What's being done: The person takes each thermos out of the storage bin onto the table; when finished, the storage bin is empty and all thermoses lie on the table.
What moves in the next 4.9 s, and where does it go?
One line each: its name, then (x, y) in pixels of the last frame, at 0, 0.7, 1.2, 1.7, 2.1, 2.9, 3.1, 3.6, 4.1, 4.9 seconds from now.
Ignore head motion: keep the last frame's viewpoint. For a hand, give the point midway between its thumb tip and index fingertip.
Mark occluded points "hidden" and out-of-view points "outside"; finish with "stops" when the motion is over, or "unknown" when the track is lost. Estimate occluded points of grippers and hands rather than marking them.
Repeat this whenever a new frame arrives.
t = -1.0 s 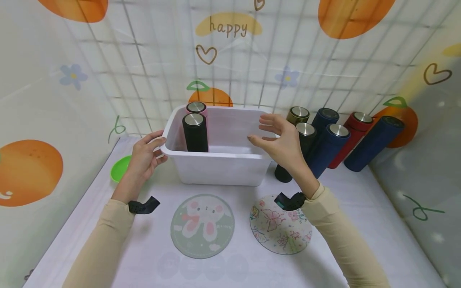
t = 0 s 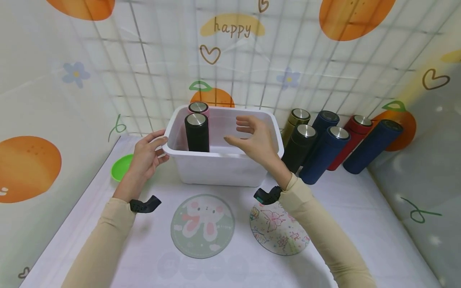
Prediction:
black thermos with silver lid: (198, 137) (198, 137) (198, 137) (197, 138) (198, 140) (200, 140) (202, 139) (208, 136) (212, 130) (240, 126)
right hand: (229, 128) (210, 126) (200, 124) (196, 124) (197, 129) (197, 125) (200, 124) (208, 118) (222, 112) (261, 108)

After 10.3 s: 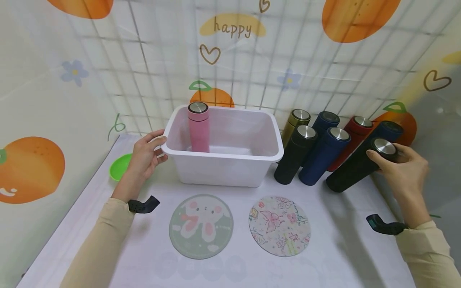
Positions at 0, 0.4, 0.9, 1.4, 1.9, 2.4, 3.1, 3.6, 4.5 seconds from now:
right hand: (376, 149) (368, 146) (366, 144) (370, 143) (380, 138) (376, 129) (319, 129) (291, 119) (258, 100)

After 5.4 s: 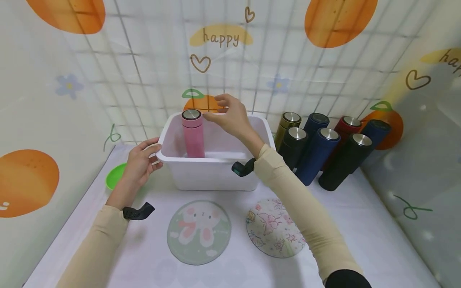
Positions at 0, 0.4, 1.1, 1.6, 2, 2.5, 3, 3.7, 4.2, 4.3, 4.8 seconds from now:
pink thermos with silver lid: (194, 136) (194, 136) (193, 137) (194, 137) (195, 137) (195, 133) (197, 123) (211, 112) (224, 115) (227, 115) (250, 119)
right hand: (207, 106) (203, 107) (194, 115) (188, 120) (190, 119) (191, 113) (197, 100) (218, 93) (236, 97) (241, 98) (270, 104)

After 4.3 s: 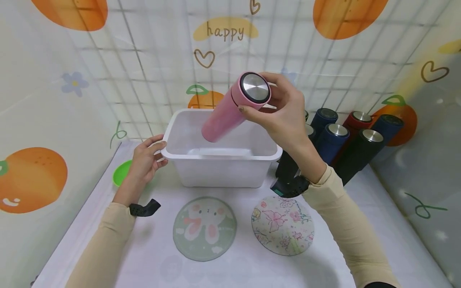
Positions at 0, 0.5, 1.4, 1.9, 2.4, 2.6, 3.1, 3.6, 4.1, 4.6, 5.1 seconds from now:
pink thermos with silver lid: (232, 111) (255, 116) (299, 131) (327, 141) (354, 155) (361, 164) (371, 175) (380, 178) (385, 175) (387, 170) (382, 166)
right hand: (246, 94) (276, 100) (332, 120) (364, 135) (392, 148) (400, 155) (404, 168) (408, 168) (411, 163) (409, 154) (398, 147)

